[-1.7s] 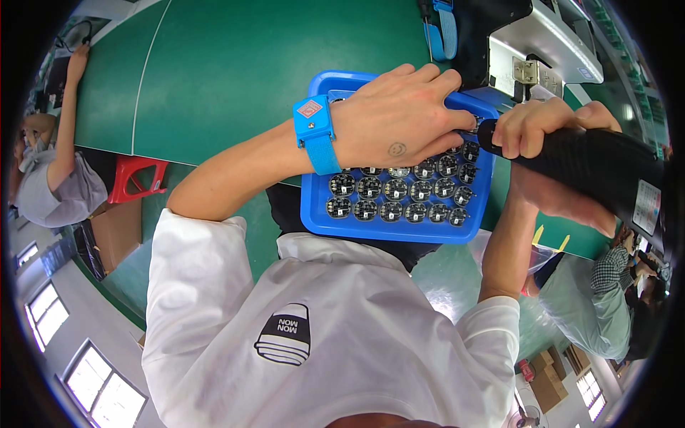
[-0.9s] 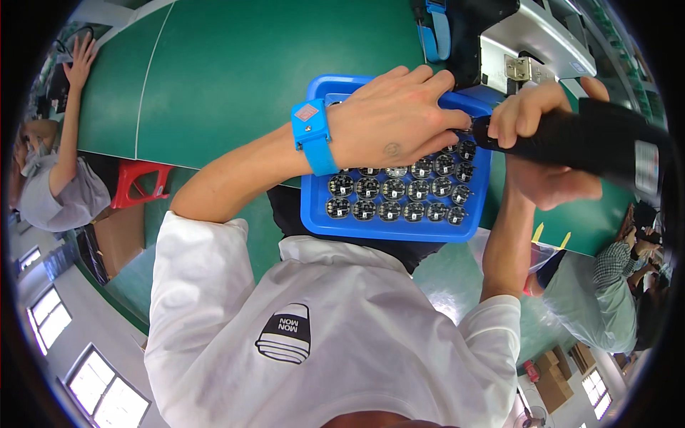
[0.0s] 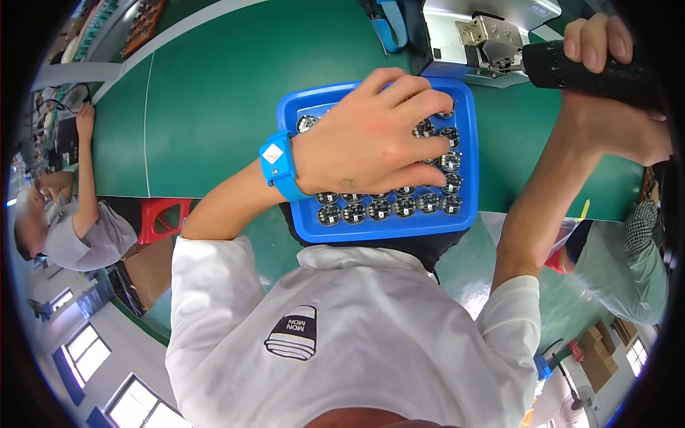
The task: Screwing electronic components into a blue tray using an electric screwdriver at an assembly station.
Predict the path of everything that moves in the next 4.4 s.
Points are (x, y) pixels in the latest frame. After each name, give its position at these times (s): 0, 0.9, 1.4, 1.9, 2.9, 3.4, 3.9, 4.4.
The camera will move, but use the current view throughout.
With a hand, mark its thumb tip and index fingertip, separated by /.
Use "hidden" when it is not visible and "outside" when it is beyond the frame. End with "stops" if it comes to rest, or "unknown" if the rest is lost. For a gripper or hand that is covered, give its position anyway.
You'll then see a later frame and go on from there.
black electric screwdriver: (599, 73) (592, 59) (592, 48) (585, 44) (562, 96) (561, 94) (600, 63) (594, 45)
right hand: (639, 148)/(620, 62) (643, 147)/(609, 32) unknown

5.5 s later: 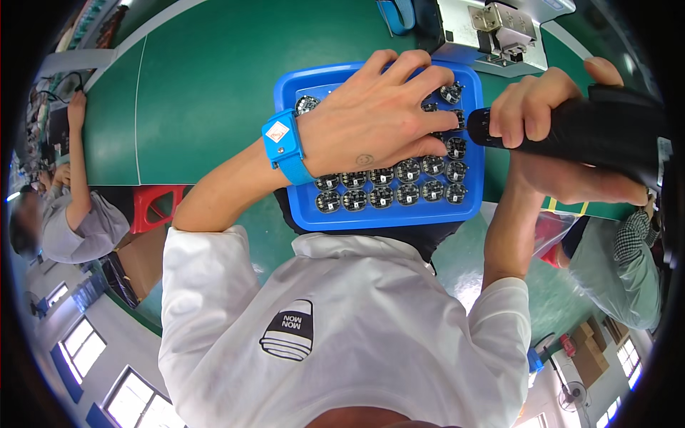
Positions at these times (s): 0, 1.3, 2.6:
black electric screwdriver: (573, 131) (578, 188) (557, 173)
right hand: (627, 257)/(598, 48) (581, 262)/(546, 119) (580, 232)/(516, 88)

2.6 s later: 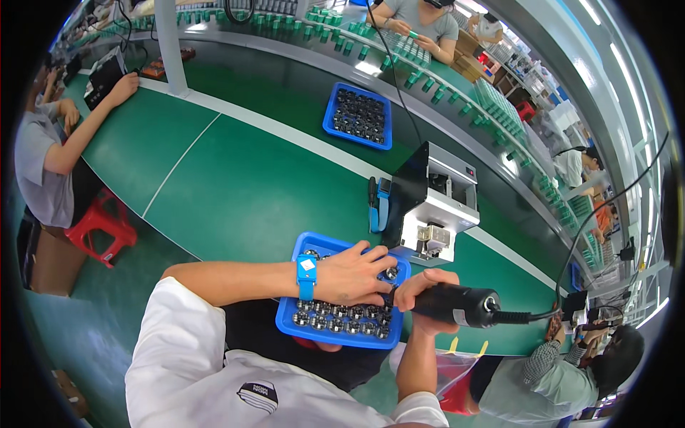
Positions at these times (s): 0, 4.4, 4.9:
left hand: (378, 304)/(389, 290) (210, 273)/outside (275, 393)/(394, 154)

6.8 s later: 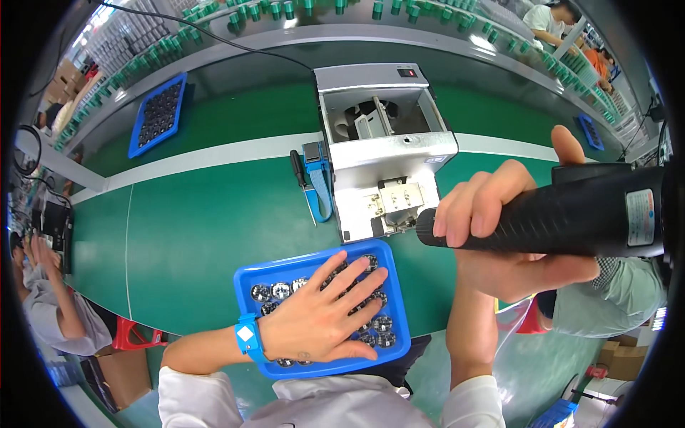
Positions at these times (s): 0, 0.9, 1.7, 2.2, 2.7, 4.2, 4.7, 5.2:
black electric screwdriver: (548, 218) (525, 215) (482, 273) (481, 277) (539, 204) (468, 322) (541, 207) (522, 275)
right hand: (602, 287)/(559, 117) (537, 292)/(415, 121) (502, 316)/(420, 232) (522, 325)/(435, 211) (588, 264)/(508, 110) (422, 340)/(403, 279) (594, 268)/(516, 106) (562, 332)/(477, 189)

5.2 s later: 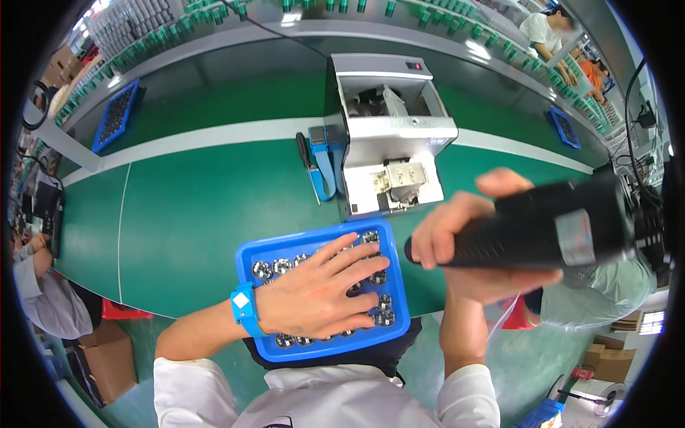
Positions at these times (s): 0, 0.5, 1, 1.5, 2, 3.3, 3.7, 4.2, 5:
black electric screwdriver: (524, 232) (499, 301) (488, 305) (551, 198) (534, 165) (499, 302) (497, 298) (495, 301) (485, 303)
left hand: (367, 328)/(374, 298) (370, 345)/(387, 308) (371, 342)/(386, 307) (373, 340)/(374, 299) unknown
right hand: (565, 285)/(481, 159) (529, 328)/(457, 257) (510, 344)/(444, 268) (600, 252)/(542, 108) (572, 229)/(465, 105) (542, 332)/(478, 265) (541, 326)/(479, 261) (538, 329)/(478, 262) (520, 334)/(457, 272)

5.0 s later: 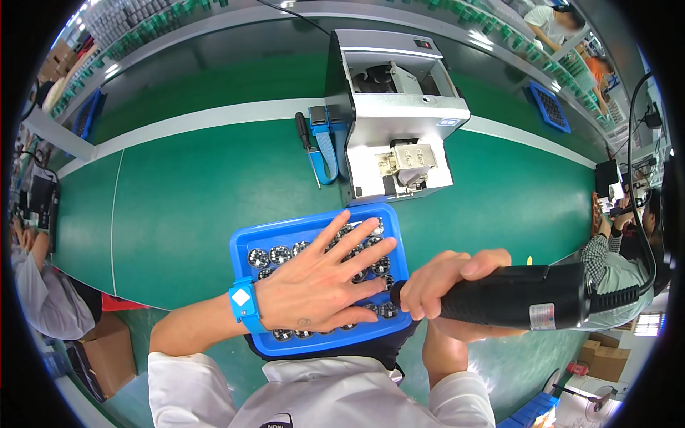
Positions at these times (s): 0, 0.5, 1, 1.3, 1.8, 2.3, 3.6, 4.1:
black electric screwdriver: (495, 296) (492, 301) (478, 329) (458, 360) (469, 355) (486, 331) (547, 170) (547, 183)
left hand: (370, 321)/(377, 289) (370, 321)/(379, 288) (372, 320)/(376, 286) (368, 318)/(377, 286) (364, 314)/(385, 282) (374, 319)/(378, 283) (334, 281)/(338, 240) (342, 281)/(341, 241)
right hand: (529, 329)/(466, 263) (524, 347)/(469, 251) (481, 381)/(451, 282) (412, 345)/(419, 333) (397, 344)/(400, 331) (442, 320)/(409, 299) (614, 204)/(555, 74) (618, 233)/(567, 87)

